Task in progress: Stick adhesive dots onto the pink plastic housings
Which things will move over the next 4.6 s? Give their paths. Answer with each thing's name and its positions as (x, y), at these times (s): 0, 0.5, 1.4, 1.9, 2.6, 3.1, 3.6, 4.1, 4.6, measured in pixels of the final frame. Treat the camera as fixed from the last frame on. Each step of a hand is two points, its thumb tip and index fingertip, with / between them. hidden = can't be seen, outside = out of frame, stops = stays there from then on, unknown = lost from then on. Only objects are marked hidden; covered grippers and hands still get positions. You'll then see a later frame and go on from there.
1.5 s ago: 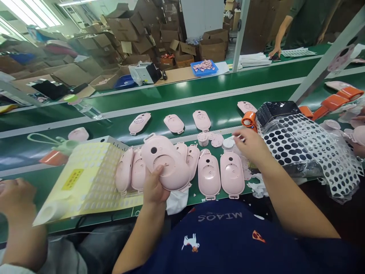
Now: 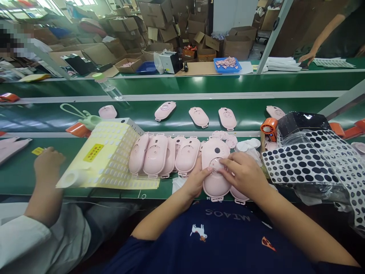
pink plastic housing: (216, 167) (221, 170) (199, 135) (200, 120) (221, 118) stops
pink plastic housing: (198, 116) (198, 116) (198, 116) (198, 116) (207, 88) (220, 156) (231, 164) (237, 166) (238, 164)
black adhesive dot: (217, 150) (224, 154) (197, 120) hidden hidden hidden hidden hidden hidden
black adhesive dot: hidden hidden hidden hidden hidden hidden (321, 149) (249, 170) (253, 168)
round pink patterned sticker: (217, 165) (222, 169) (198, 135) hidden hidden hidden hidden hidden hidden
left hand: (214, 166)/(210, 148) (223, 174)/(215, 153) (197, 135)/(190, 124) (207, 110)/(202, 106) (196, 93)/(188, 85) (216, 157)/(205, 147) (230, 168)/(220, 150) (236, 181)/(231, 158) (235, 180)/(232, 158)
right hand: (220, 168)/(219, 162) (224, 172)/(225, 169) (255, 173)/(252, 175) (298, 196)/(288, 193) (334, 152)/(321, 153) (319, 152)/(319, 156) (310, 152)/(317, 158) (250, 173)/(252, 174) (250, 170)/(255, 171)

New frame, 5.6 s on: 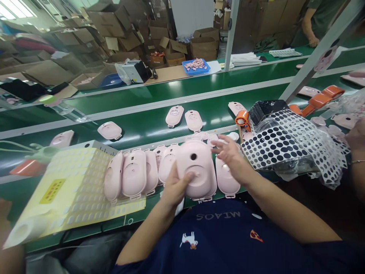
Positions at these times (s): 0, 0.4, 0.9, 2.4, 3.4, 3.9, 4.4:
pink plastic housing: (195, 168) (179, 165) (199, 170) (192, 168) (185, 170) (196, 173) (209, 174)
black adhesive dot: (193, 156) (167, 150) (191, 154) (190, 154) (193, 155) (201, 156) (208, 157)
round pink patterned sticker: hidden (208, 148) (199, 155) (195, 172) (197, 173) (204, 173) (207, 173)
left hand: (191, 170)/(185, 156) (169, 164)/(167, 153) (181, 166)/(184, 154) (193, 171)/(182, 156) (198, 169)/(187, 156) (204, 171)/(192, 155) (204, 175)/(200, 156)
right hand: (218, 151)/(219, 137) (214, 149)/(209, 150) (206, 156)/(201, 155) (235, 170)/(226, 169) (278, 180)/(272, 178) (271, 185)/(265, 181) (216, 187)/(207, 181)

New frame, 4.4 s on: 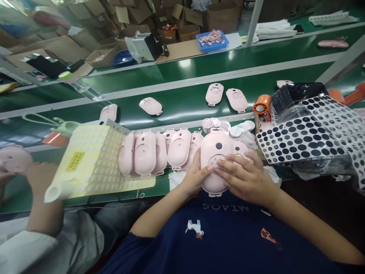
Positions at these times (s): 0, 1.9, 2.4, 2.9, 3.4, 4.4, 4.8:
pink plastic housing: (217, 162) (228, 96) stops
pink plastic housing: (151, 106) hidden (168, 96) (190, 142) (207, 156) (234, 153) (233, 152)

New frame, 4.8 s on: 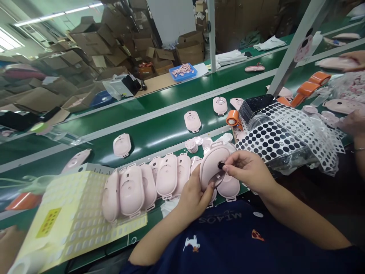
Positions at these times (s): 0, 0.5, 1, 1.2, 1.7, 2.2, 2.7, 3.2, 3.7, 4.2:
pink plastic housing: (214, 167) (215, 167) (213, 171) (212, 175) (147, 179) (161, 182) (170, 179) (187, 181) (192, 180) (195, 184)
black adhesive dot: (221, 164) (222, 165) (220, 167) (218, 168) (136, 164) (157, 163) (168, 160) (190, 161) (196, 160) (201, 164)
round pink patterned sticker: hidden hidden hidden hidden hidden (206, 150) (206, 150) (197, 179) (198, 177) (202, 182)
left hand: (210, 182)/(206, 162) (211, 183)/(208, 164) (210, 187)/(206, 167) (214, 190)/(207, 166) (148, 177)/(146, 167) (161, 179)/(157, 165) (168, 178)/(167, 162) (181, 175)/(185, 159) (196, 180)/(190, 160) (201, 184)/(194, 161)
right hand: (220, 167)/(225, 168) (221, 166)/(227, 167) (219, 168)/(225, 154) (215, 168)/(214, 154) (221, 142)/(216, 135) (210, 154)/(209, 154) (206, 152)/(207, 153) (204, 172)/(201, 178) (201, 178)/(200, 174) (206, 181)/(206, 183)

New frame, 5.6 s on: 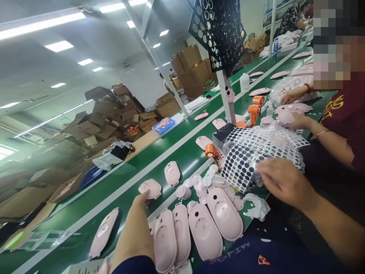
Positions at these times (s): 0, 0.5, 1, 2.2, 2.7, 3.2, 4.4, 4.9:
pink plastic housing: hidden (111, 188) (125, 224) (175, 222) (175, 223) (178, 222) (185, 214) (174, 225)
right hand: (262, 173)/(254, 170) (252, 142)/(251, 145) (252, 142)/(250, 145) (249, 144)/(246, 144) (246, 142)/(240, 142) (250, 143)/(239, 143) (185, 210)/(203, 192) (185, 211)/(205, 193)

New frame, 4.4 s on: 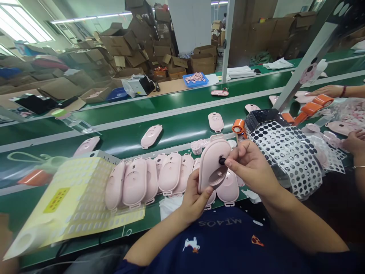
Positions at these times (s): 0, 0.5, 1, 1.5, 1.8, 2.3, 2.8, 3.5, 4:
pink plastic housing: (214, 164) (215, 166) (211, 173) (178, 178) (177, 178) (182, 177) (186, 176) (195, 183) (196, 184)
black adhesive dot: (222, 161) (225, 162) (217, 172) (172, 166) (169, 164) (175, 162) (179, 160) (193, 164) (196, 165)
round pink patterned sticker: hidden hidden hidden hidden (209, 156) (210, 156) (209, 156) (196, 179) (197, 183)
left hand: (209, 188)/(203, 170) (211, 191)/(205, 171) (210, 195)/(202, 172) (177, 177)/(170, 167) (170, 176)/(166, 163) (176, 175)/(173, 163) (179, 174)/(176, 161) (190, 178)/(188, 161) (195, 183)/(192, 164)
right hand: (225, 160)/(241, 156) (226, 161)/(243, 158) (215, 172)/(214, 155) (210, 151)/(207, 143) (209, 163)/(210, 162) (206, 163)/(211, 159) (209, 159)/(209, 161) (199, 182)/(199, 180) (209, 188)/(197, 190)

